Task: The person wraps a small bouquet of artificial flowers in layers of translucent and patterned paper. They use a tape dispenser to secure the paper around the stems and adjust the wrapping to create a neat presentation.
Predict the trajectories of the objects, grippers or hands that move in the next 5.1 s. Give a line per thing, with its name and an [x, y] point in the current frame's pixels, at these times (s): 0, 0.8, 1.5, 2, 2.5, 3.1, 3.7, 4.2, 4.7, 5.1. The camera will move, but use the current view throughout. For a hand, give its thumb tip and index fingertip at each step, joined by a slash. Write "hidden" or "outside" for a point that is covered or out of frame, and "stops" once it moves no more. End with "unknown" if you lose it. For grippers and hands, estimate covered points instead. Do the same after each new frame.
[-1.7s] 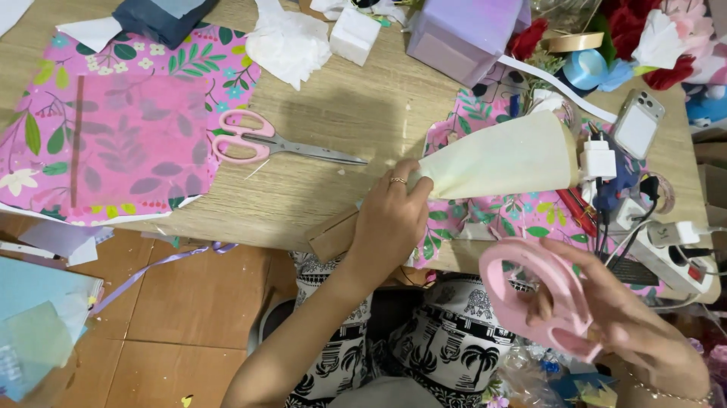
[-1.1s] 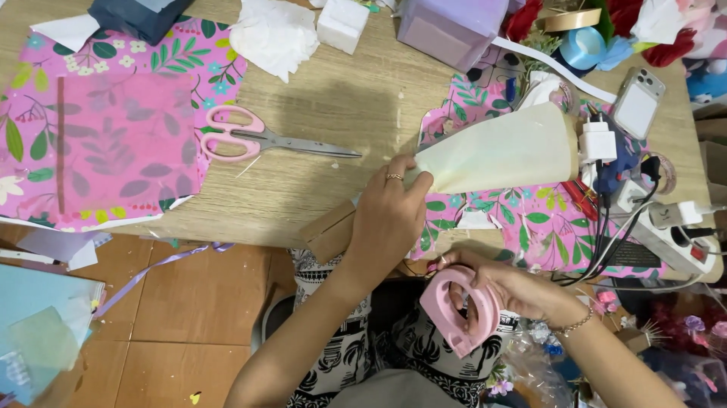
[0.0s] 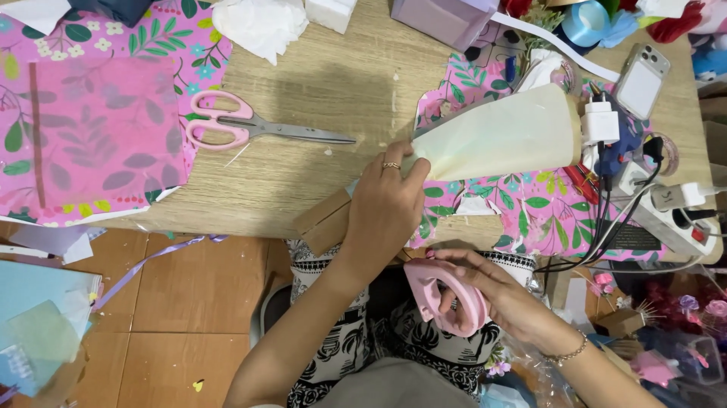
pink tape dispenser: [448, 297] [444, 286] [476, 262] [468, 240] [474, 249] [503, 241] [531, 251] [527, 254] [497, 167] [510, 172]
paper-wrapped flower bouquet: [445, 156] [444, 158] [446, 169] [433, 177] [440, 166] [473, 129] [467, 151] [475, 170] [375, 106] [373, 105]
left hand: [404, 176]/[416, 178] [408, 178]/[415, 180] [420, 192]/[430, 181] [418, 223]/[435, 193] [422, 210]/[405, 150] [443, 213]/[417, 165] [432, 225]/[417, 170] [443, 263]/[400, 225] [385, 161]/[333, 145] [385, 156]/[328, 140]
right hand: [453, 269]/[435, 255] [452, 263]/[435, 249] [470, 221]/[446, 222] [460, 192]/[439, 205] [463, 200]/[438, 209] [485, 202]/[456, 199] [487, 223]/[490, 258] [489, 230]/[504, 270] [489, 205]/[486, 171] [503, 219]/[505, 199]

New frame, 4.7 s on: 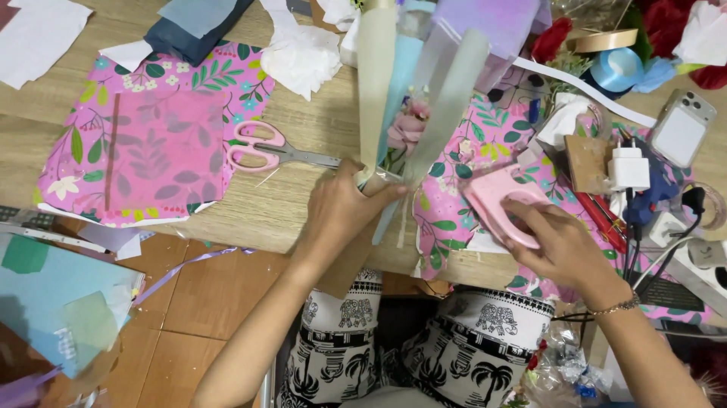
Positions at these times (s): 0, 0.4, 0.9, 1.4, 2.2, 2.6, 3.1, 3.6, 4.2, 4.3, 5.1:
pink tape dispenser: [508, 206] [526, 213] [529, 207] [525, 209] [563, 203] [599, 197] stops
translucent pink paper sheet: [166, 151] [166, 151] [166, 151] [166, 144] [532, 213] [548, 276] [507, 257] [519, 246] [508, 240] [502, 241] [534, 265]
left hand: [405, 192]/[359, 173] [406, 187]/[356, 168] [409, 183]/[356, 173] [193, 168]/[126, 160] [484, 324]/[434, 255] [531, 311]/[472, 225] [483, 287]/[486, 297] [488, 289]/[494, 240] [474, 287]/[475, 287] [469, 284]/[464, 292] [468, 302]/[461, 310]
right hand: [508, 242]/[507, 209] [524, 258]/[527, 238] [535, 256]/[540, 230] [533, 253]/[527, 245] [512, 275]/[514, 291] [527, 335]/[537, 292] [552, 279]/[574, 263] [485, 299]/[483, 283] [484, 294]/[493, 269] [482, 296]/[490, 274] [543, 312]/[536, 270]

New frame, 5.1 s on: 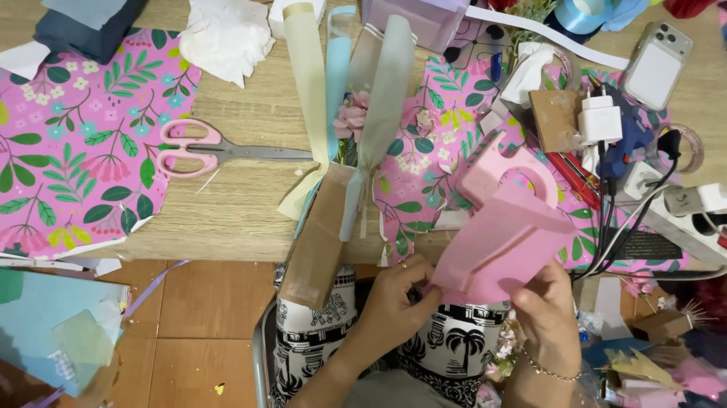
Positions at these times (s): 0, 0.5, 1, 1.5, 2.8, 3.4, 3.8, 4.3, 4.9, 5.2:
pink tape dispenser: [509, 176] [509, 176] [509, 176] [509, 176] [509, 176] [509, 176] [509, 176] [509, 176] [496, 210] [503, 221]
paper-wrapped flower bouquet: [345, 138] [345, 138] [345, 138] [339, 148] [383, 155] [399, 157] [419, 159] [395, 153] [370, 140] [388, 146]
translucent pink paper sheet: [502, 244] [483, 242] [489, 203] [489, 147] [467, 147] [471, 156] [488, 163] [473, 145] [460, 120] [472, 142]
left hand: [439, 289]/[431, 299] [432, 284]/[423, 298] [416, 268]/[409, 265] [346, 186]/[307, 171] [408, 222]/[385, 181] [400, 219]/[383, 184] [405, 232]/[384, 189] [427, 218]/[399, 190] [383, 202]/[376, 181] [391, 205]/[373, 187]
right hand: [515, 292]/[508, 246] [454, 305]/[453, 279] [428, 247]/[433, 250] [424, 195]/[437, 178] [401, 191]/[432, 164] [408, 220]/[429, 192] [411, 213]/[425, 211] [404, 211]/[406, 211] [446, 203]/[453, 166] [453, 216]/[450, 193]

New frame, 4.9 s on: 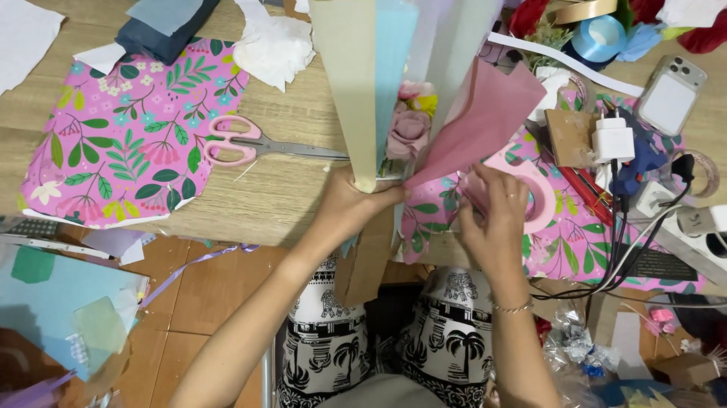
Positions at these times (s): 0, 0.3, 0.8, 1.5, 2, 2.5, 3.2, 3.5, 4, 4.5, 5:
pink tape dispenser: [513, 195] [519, 207] [504, 275] [499, 293] [511, 300] [496, 280] [522, 205] [522, 217] [526, 208] [501, 209] [503, 205]
paper-wrapped flower bouquet: [398, 138] [414, 144] [427, 132] [500, 171] [498, 183] [491, 160] [432, 151] [444, 154] [456, 138] [440, 131] [431, 134]
translucent pink paper sheet: [483, 122] [493, 142] [505, 130] [455, 147] [423, 158] [434, 103] [484, 134] [494, 183] [527, 156] [503, 135] [492, 132]
left hand: [407, 194]/[401, 176] [414, 195]/[398, 180] [423, 179]/[393, 165] [426, 197]/[427, 179] [451, 235]/[424, 183] [466, 247]/[424, 186] [413, 184]/[408, 126] [421, 206]/[404, 139] [450, 190]/[411, 153] [459, 181]/[404, 138] [428, 209]/[429, 168]
right hand: [465, 203]/[474, 168] [470, 217]/[469, 195] [476, 261]/[458, 201] [471, 264]/[461, 251] [476, 278]/[466, 262] [470, 268]/[469, 235] [457, 208]/[461, 182] [465, 208]/[467, 199] [471, 209]/[462, 192] [493, 192]/[504, 171] [566, 69]/[559, 60]

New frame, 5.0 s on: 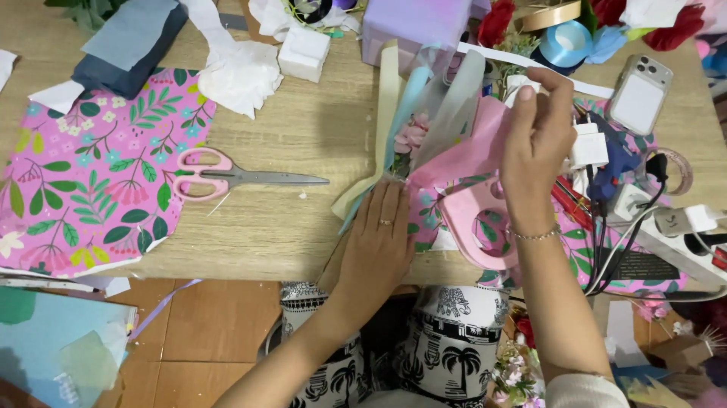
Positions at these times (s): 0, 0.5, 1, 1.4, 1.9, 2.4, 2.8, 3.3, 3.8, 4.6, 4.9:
pink tape dispenser: [482, 222] [482, 222] [489, 222] [498, 235] [505, 239] [482, 240] [503, 227] [504, 223] [495, 223] [512, 233] [524, 224]
paper-wrapped flower bouquet: [404, 156] [400, 154] [410, 158] [433, 172] [419, 166] [413, 166] [401, 165] [404, 167] [391, 156] [366, 156] [382, 154]
translucent pink paper sheet: [466, 150] [468, 139] [472, 137] [497, 182] [487, 167] [478, 172] [471, 166] [477, 170] [472, 149] [427, 146] [424, 153]
left hand: [409, 230]/[406, 190] [389, 229]/[403, 186] [419, 231]/[393, 170] [401, 233]/[420, 176] [415, 212]/[383, 146] [407, 219]/[378, 156] [404, 207]/[370, 158] [406, 211]/[371, 159] [403, 205]/[360, 150] [425, 221]/[411, 176] [459, 208]/[454, 204]
right hand: [530, 90]/[524, 78] [546, 73]/[529, 79] [465, 264]/[474, 242] [495, 268]/[503, 254] [474, 272]/[497, 259] [493, 223]/[483, 204] [512, 212]/[549, 213] [531, 203]/[556, 236] [461, 201]/[470, 182] [485, 236]/[495, 231] [466, 234]/[481, 202]

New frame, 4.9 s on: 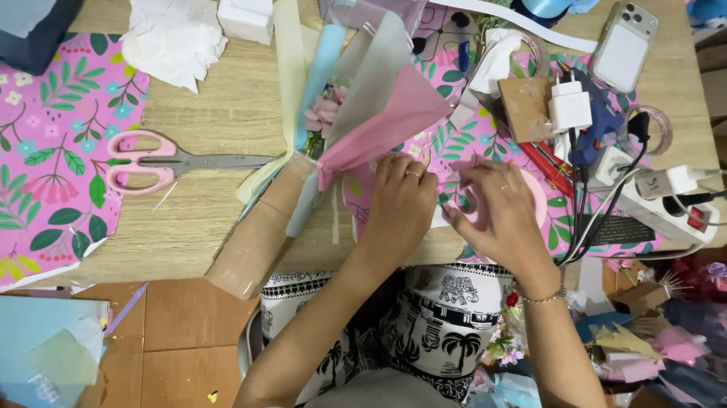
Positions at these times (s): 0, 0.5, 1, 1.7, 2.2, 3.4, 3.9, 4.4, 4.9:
paper-wrapped flower bouquet: [316, 138] [316, 138] [316, 138] [316, 138] [342, 163] [192, 253] [297, 240] [326, 304] [435, 324]
translucent pink paper sheet: [389, 125] [389, 125] [389, 125] [389, 125] [425, 178] [229, 185] [366, 214] [372, 234] [491, 258]
left hand: [435, 185]/[429, 180] [435, 187]/[429, 191] [454, 204]/[452, 177] [442, 265]/[449, 211] [340, 222]/[304, 160] [255, 306]/[231, 270] [368, 301]/[284, 235] [357, 336]/[333, 331] [423, 371]/[395, 348]
right hand: [442, 214]/[458, 178] [445, 192]/[449, 184] [459, 201]/[460, 193] [464, 205]/[463, 206] [445, 257]/[440, 245] [431, 257]/[423, 252] [405, 389]/[381, 377] outside outside

